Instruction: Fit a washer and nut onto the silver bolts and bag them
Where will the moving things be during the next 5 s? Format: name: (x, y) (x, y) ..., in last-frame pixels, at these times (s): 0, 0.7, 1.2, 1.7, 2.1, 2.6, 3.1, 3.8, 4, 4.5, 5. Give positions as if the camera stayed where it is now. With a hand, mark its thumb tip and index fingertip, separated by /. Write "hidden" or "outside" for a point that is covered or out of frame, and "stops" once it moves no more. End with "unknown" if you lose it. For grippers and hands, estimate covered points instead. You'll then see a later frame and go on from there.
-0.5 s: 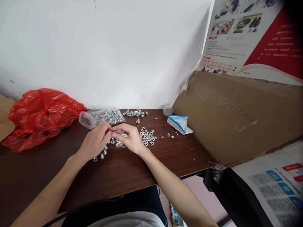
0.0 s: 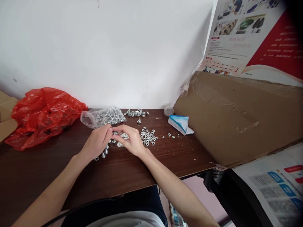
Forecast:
left hand: (112, 129)/(108, 137) (117, 132)/(116, 130) (117, 132)/(115, 132) (116, 133)/(114, 134) (117, 133)/(115, 134) (117, 132)/(115, 134) (116, 132)/(114, 133) (116, 132)/(115, 132) stops
right hand: (112, 136)/(111, 132) (116, 131)/(117, 128) (118, 128)/(118, 130) (117, 131)/(118, 130) stops

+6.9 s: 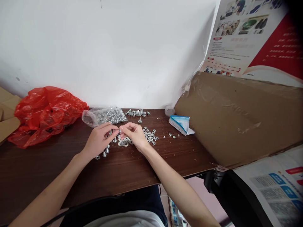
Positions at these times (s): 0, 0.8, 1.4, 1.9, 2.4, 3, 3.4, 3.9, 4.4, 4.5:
left hand: (118, 131)/(119, 131) (117, 131)/(117, 130) (117, 132)/(117, 132) (116, 130)/(114, 136) (116, 128)/(112, 138) (115, 128)/(113, 137) (114, 128)/(110, 136) (114, 128)/(111, 136) (115, 129)/(114, 133) (116, 129)/(114, 133)
right hand: (119, 127)/(121, 130) (118, 130)/(121, 128) (118, 131)/(121, 129) (117, 133)/(120, 132) (118, 131)/(118, 127) (117, 133)/(119, 131) (115, 131)/(117, 129) (115, 130)/(117, 128) (115, 133)/(117, 128) (115, 133)/(118, 128)

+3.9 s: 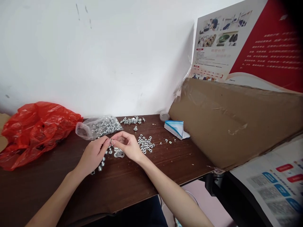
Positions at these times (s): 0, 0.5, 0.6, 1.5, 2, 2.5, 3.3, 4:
silver bolt: (110, 142) (111, 141) (112, 141) (104, 137) (100, 141) (104, 143) hidden hidden
silver hex nut: (112, 142) (112, 141) (114, 141) (126, 139) (141, 137) (141, 139) hidden hidden
left hand: (110, 140)/(107, 148) (111, 141)/(110, 144) (112, 141)/(111, 144) (104, 138)/(107, 134) (103, 141)/(102, 138) (106, 142)/(107, 142) (106, 146)/(107, 145) (105, 147)/(105, 149)
right hand: (111, 143)/(112, 140) (110, 146)/(113, 139) (111, 146)/(114, 140) (128, 140)/(125, 140) (144, 138)/(140, 137) (144, 139)/(140, 139) (138, 139)/(137, 137) (136, 141)/(135, 138)

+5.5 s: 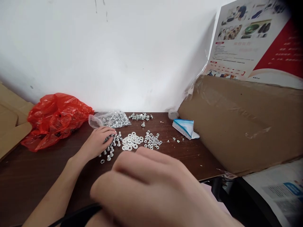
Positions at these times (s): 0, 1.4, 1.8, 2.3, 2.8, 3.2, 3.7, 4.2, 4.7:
silver bolt: (143, 125) (143, 125) (142, 125) (121, 130) (121, 133) (120, 133) (121, 134) stops
flat silver washer: (143, 125) (143, 125) (142, 125) (121, 130) (122, 133) (121, 133) (122, 134) (123, 134) (124, 134)
silver hex nut: (143, 126) (143, 126) (136, 128) (123, 130) (123, 133) (122, 133) (123, 134) (125, 134) (126, 134)
left hand: (113, 137)/(117, 135) (113, 138)/(116, 137) (109, 133)/(113, 132) (118, 134)/(119, 132) (120, 135)/(121, 132) (119, 135)/(120, 132) (120, 136)/(123, 135) stops

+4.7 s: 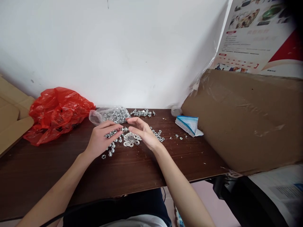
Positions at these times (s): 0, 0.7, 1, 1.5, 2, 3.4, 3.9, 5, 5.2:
silver hex nut: (126, 129) (126, 129) (126, 129) (123, 129) (120, 127) (122, 130) (121, 130) (124, 127) (123, 126)
right hand: (127, 129)/(127, 123) (128, 127)/(126, 123) (127, 127)/(125, 131) (127, 129)/(124, 123) (134, 131)/(120, 131) (136, 130)/(122, 130) (120, 132)/(120, 129) (136, 130)/(123, 130) (136, 130)/(122, 126)

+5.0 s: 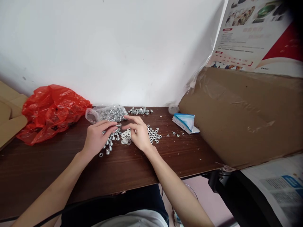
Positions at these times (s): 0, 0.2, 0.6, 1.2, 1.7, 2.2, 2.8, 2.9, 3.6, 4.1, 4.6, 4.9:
silver bolt: (118, 125) (118, 124) (118, 124) (118, 124) (119, 126) (119, 125) (120, 126) (120, 126) (110, 120) (105, 118) (100, 121) (95, 120)
flat silver washer: (119, 125) (119, 125) (119, 124) (119, 124) (120, 127) (121, 124) (124, 125) (125, 126) (118, 133) hidden hidden hidden
silver hex nut: (120, 125) (120, 124) (120, 124) (121, 124) (121, 126) hidden hidden hidden hidden hidden (149, 126) (148, 124)
left hand: (117, 127)/(118, 124) (118, 127)/(118, 124) (117, 126)/(117, 124) (117, 126)/(117, 124) (117, 127)/(119, 124) (116, 126)/(117, 123) (118, 127)/(120, 124) (118, 127)/(120, 124) (111, 122)/(113, 118) (106, 118)/(108, 114) (107, 121)/(102, 114) (101, 121)/(100, 120)
right hand: (133, 128)/(120, 128) (133, 128)/(119, 124) (134, 128)/(119, 127) (134, 128)/(120, 127) (128, 120)/(122, 128) (135, 114)/(125, 127) (132, 119)/(125, 121) (129, 121)/(125, 121) (121, 135)/(114, 136) (121, 136)/(119, 134) (151, 128)/(150, 128) (152, 123)/(147, 123)

